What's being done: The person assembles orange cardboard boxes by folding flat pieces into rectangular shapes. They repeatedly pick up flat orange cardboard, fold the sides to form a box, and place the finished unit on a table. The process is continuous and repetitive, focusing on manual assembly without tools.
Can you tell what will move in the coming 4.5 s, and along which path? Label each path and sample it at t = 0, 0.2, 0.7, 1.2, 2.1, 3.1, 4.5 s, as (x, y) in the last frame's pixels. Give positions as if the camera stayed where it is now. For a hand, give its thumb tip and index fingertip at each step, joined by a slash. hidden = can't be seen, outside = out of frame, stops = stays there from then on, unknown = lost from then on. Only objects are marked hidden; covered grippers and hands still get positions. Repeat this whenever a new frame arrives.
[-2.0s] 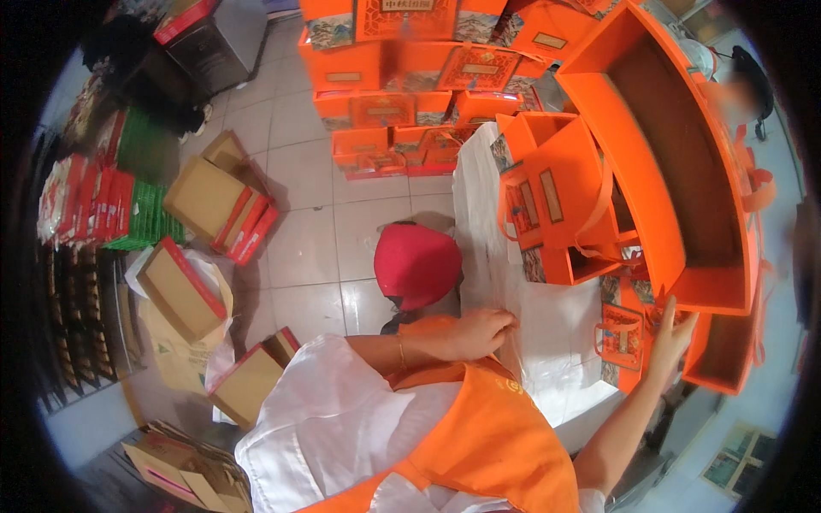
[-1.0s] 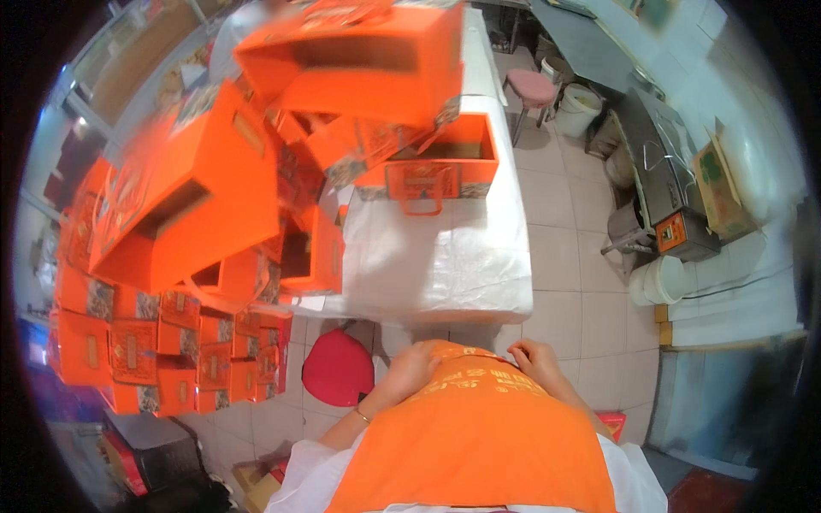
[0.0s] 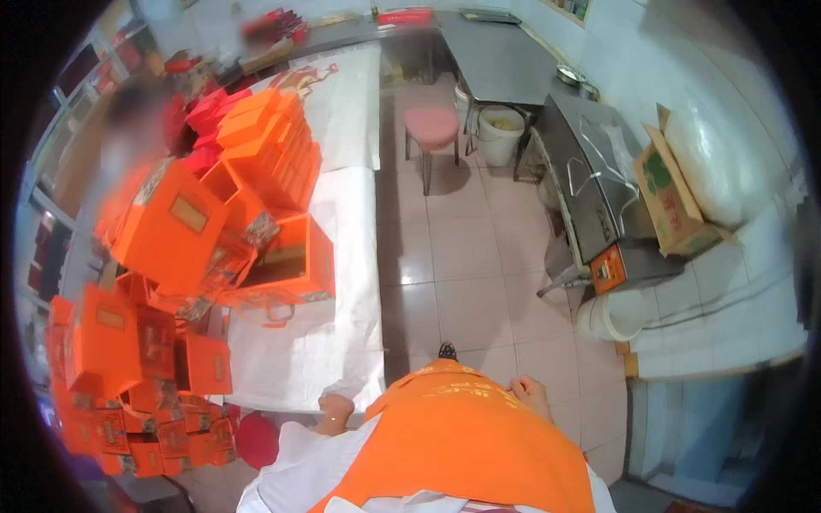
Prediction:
left hand: (344, 404)/(333, 398) (349, 388)/(337, 384) (385, 310)/(383, 315) (389, 271)/(374, 276) (376, 246)/(352, 256) (371, 243)/(363, 256) (405, 235)/(408, 244)
right hand: (509, 388)/(507, 397) (518, 350)/(517, 359) (515, 252)/(516, 260) (492, 180)/(499, 187) (422, 123)/(429, 124) (420, 122)/(426, 124) (403, 131)/(411, 133)

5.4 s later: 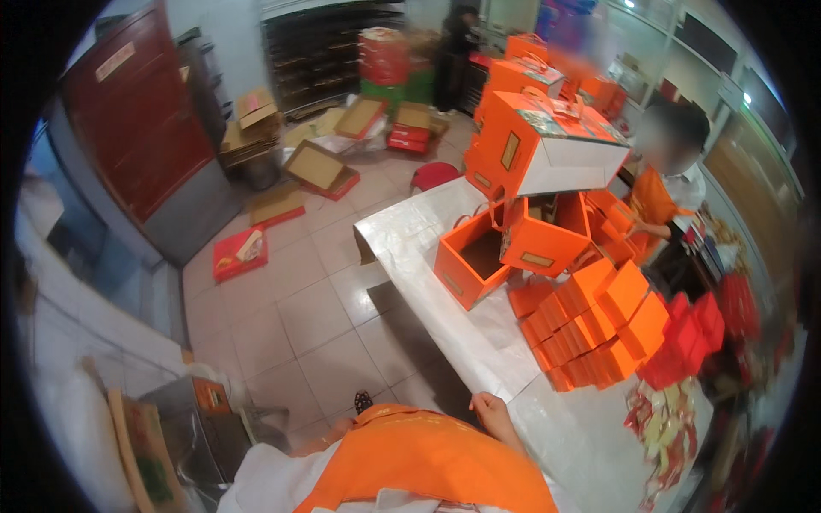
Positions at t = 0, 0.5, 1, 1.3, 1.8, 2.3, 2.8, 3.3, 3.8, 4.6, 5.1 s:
large orange gift box with handles: (545, 144) (545, 144) (545, 144) (545, 144) (545, 144) (545, 144) (545, 144) (545, 144) (545, 144) (545, 144) (558, 157)
stack of small orange boxes: (590, 323) (590, 323) (590, 323) (590, 323) (583, 327) (578, 332) (580, 334) (594, 363) (597, 373) (604, 269) (604, 269)
left hand: (354, 422)/(350, 423) (318, 380)/(316, 380) (407, 334)/(412, 331) (495, 306)/(495, 298) (513, 284)/(502, 285) (533, 282)/(521, 283) (537, 300)/(522, 297) (553, 332)/(535, 319) (536, 352)/(526, 329) (456, 231)/(457, 244) (514, 166)/(518, 157)
right hand: (472, 397)/(470, 409) (448, 339)/(446, 348) (558, 401)/(554, 400) (553, 409)/(546, 408) (559, 390)/(553, 390) (563, 389)/(557, 388) (568, 403)/(560, 402) (587, 452)/(579, 450) (588, 453)/(580, 452) (561, 252)/(560, 249) (556, 145)/(566, 119)

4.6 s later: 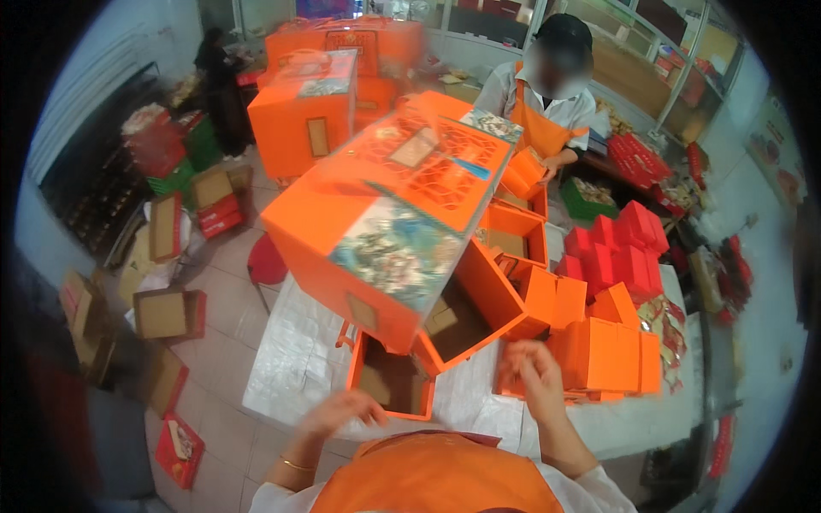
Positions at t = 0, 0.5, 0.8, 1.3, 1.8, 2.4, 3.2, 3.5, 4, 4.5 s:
large orange gift box with handles: (391, 218) (441, 225) (543, 257) (593, 366) (654, 388) (608, 386) (471, 365) (463, 375) stops
large orange gift box with handles: (391, 378) (391, 378) (391, 378) (391, 378) (396, 372) (319, 374) (268, 382) (269, 381) (259, 384) (259, 384)
large orange gift box with handles: (464, 308) (464, 308) (464, 308) (464, 308) (464, 308) (381, 285) (313, 280) (316, 282) (296, 283) (296, 283)
left hand: (367, 405)/(379, 411) (410, 353)/(405, 327) (520, 481)/(523, 473) outside (377, 334)/(367, 326) (310, 328)/(307, 326) (264, 317)/(269, 310) (268, 314)/(273, 307) (219, 352)/(218, 352) (347, 443)/(348, 448)
right hand: (516, 364)/(510, 355) (486, 312)/(486, 232) (629, 409)/(649, 359) (630, 446)/(640, 429) (661, 477)/(670, 464) (635, 480)/(647, 467) (519, 405)/(522, 387) (493, 408)/(501, 400) (491, 426)/(498, 427) (491, 432)/(493, 427)

